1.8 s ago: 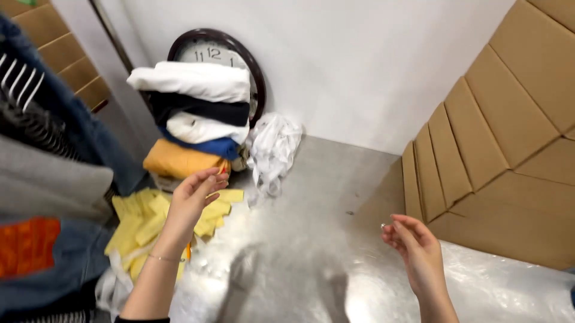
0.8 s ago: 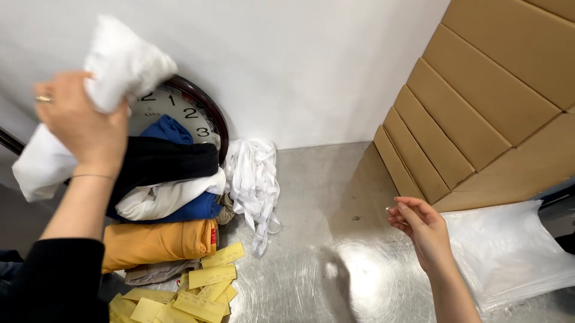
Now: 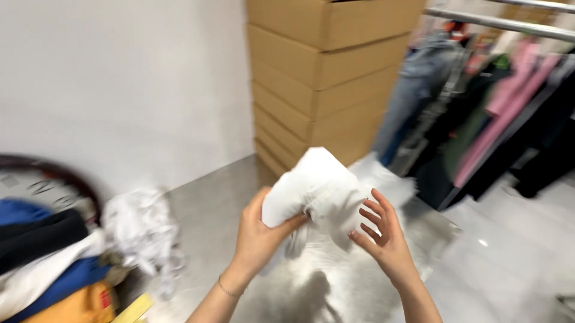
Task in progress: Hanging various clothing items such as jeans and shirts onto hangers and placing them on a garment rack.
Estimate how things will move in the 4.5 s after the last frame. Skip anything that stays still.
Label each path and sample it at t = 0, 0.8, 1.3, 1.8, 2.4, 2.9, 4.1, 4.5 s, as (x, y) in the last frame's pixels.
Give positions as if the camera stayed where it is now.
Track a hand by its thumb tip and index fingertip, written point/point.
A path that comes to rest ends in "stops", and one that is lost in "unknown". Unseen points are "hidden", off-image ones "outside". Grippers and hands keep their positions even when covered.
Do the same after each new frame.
white collared shirt: (316, 193) outside outside outside outside outside outside outside
left hand: (307, 216)/(289, 201) outside outside outside (511, 250)/(521, 243) outside (493, 248)/(483, 249) (548, 202)/(555, 212)
right hand: (353, 234)/(373, 194) outside outside outside outside outside outside outside

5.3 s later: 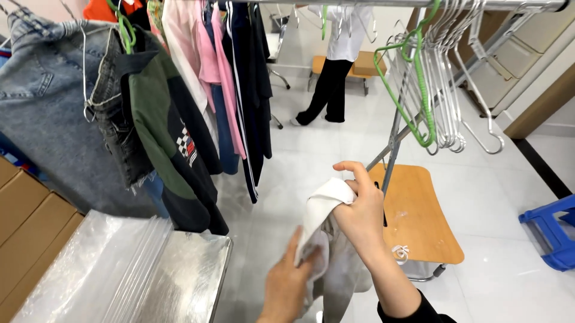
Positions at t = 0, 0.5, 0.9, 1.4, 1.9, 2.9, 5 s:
white collared shirt: (331, 242) (341, 216) (305, 188) (287, 185) (290, 203) (296, 188) (329, 255)
green plastic hanger: (409, 83) (409, 83) (408, 65) (412, 74) (397, 173) (364, 180) (311, 217)
left hand: (305, 252)/(301, 235) (276, 171)/(269, 152) (300, 145)/(300, 149) (262, 120)/(270, 117) (252, 142)/(267, 130) (319, 171)/(333, 158) (236, 236)/(221, 237)
right hand: (339, 198)/(334, 176) (398, 195)/(389, 171) (420, 102)/(428, 95) (433, 86)/(439, 80) (440, 213)/(440, 206) (377, 220)/(379, 206) (352, 296)/(343, 298)

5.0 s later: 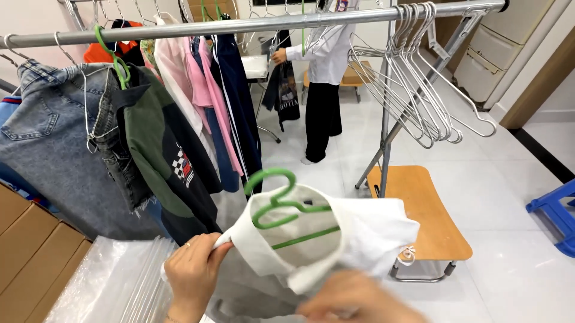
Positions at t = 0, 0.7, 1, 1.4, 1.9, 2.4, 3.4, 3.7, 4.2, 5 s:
white collared shirt: (310, 251) (366, 268) (371, 262) (364, 251) (286, 213) (194, 131) (196, 157) stops
green plastic hanger: (287, 217) (415, 213) (429, 207) (422, 197) (255, 144) (139, 48) (142, 64) stops
left hand: (229, 244)/(217, 247) (274, 245)/(269, 230) (257, 209)/(261, 210) (267, 224)/(261, 210) (246, 218)/(245, 202) (192, 171)/(189, 162) (175, 252)/(141, 254) (172, 270)/(125, 271) (214, 286)/(177, 283) outside
right hand: (334, 287)/(326, 289) (473, 244)/(459, 230) (497, 249)/(481, 232) (477, 243)/(463, 223) (288, 189)/(284, 174) (174, 101)/(176, 94) (268, 226)/(262, 228) (301, 227)/(292, 224) (336, 216)/(325, 197) outside

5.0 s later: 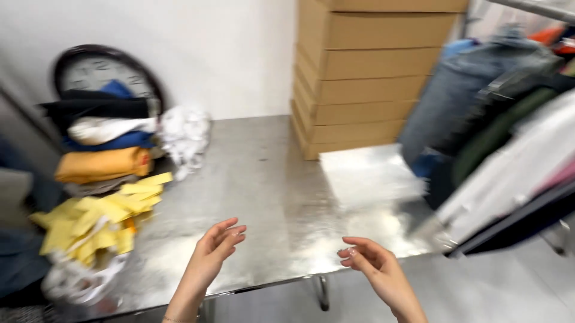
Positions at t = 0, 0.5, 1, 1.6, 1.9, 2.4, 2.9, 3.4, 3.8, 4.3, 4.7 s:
black top with lettering: (97, 108) (97, 108) (97, 108) (88, 97) (108, 111) (199, 195) (379, 260) outside outside outside outside
left hand: (236, 233)/(239, 222) (116, 265)/(122, 256) (84, 192)/(90, 190) (94, 178)/(99, 175) (93, 161)/(73, 152) (183, 217)/(186, 214) (346, 254)/(369, 252) outside outside outside outside
right hand: (352, 251)/(343, 242) (234, 235)/(229, 230) (168, 136)/(173, 120) (130, 110)/(128, 92) (163, 131)/(164, 109) (249, 226)/(258, 201) (412, 315)/(432, 314) outside outside outside outside

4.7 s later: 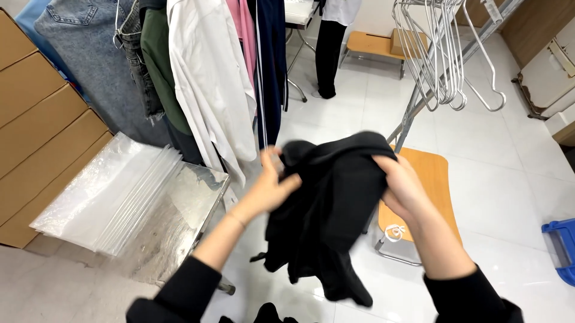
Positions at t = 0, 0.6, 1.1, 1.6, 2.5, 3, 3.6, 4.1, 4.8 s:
black top with lettering: (325, 208) (315, 200) (301, 220) (265, 221) (296, 206) (291, 141) (282, 127) (249, 163) (244, 140)
silver wire hanger: hidden hidden hidden hidden hidden (424, 34) (404, 21) (310, 165) (295, 152)
left hand: (299, 178)/(282, 156) (278, 203)/(288, 202) (281, 167)/(308, 176) (249, 188)/(256, 187) (260, 178)/(257, 176) (283, 111)/(286, 119) (268, 102)/(275, 102) (229, 119)/(237, 111) (271, 156)/(277, 144)
right hand: (371, 151)/(365, 155) (331, 142)/(330, 124) (317, 188)/(312, 185) (290, 184)/(299, 174) (330, 186)/(322, 181) (431, 60)/(445, 56) (411, 64)/(412, 70) (338, 200)/(333, 185) (309, 171)/(303, 158)

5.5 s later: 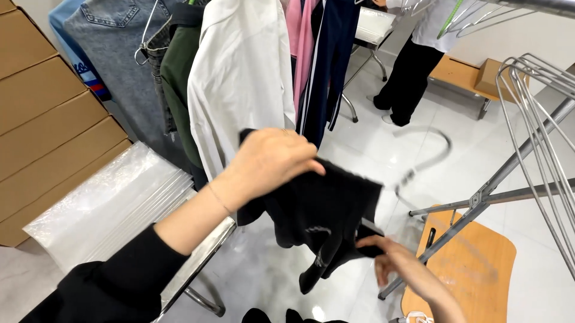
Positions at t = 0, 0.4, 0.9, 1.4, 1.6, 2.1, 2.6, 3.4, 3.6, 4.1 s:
black top with lettering: (319, 211) (301, 221) (326, 237) (337, 238) (350, 226) (300, 114) (275, 117) stops
silver wire hanger: (395, 206) (328, 186) (380, 199) (370, 196) (345, 144) outside (258, 8) hidden hidden hidden
left hand: (328, 169)/(296, 163) (271, 162)/(243, 158) (286, 165)/(260, 168) (300, 158)/(284, 134) (327, 181)/(309, 157) (300, 126)/(292, 112) (254, 165)/(251, 149) outside outside outside
right hand: (381, 245)/(356, 247) (414, 228)/(410, 225) (416, 210)/(415, 207) (399, 235)/(386, 231) (350, 199)/(345, 170) (274, 49)/(271, 18) (256, 121)/(262, 85) outside outside outside

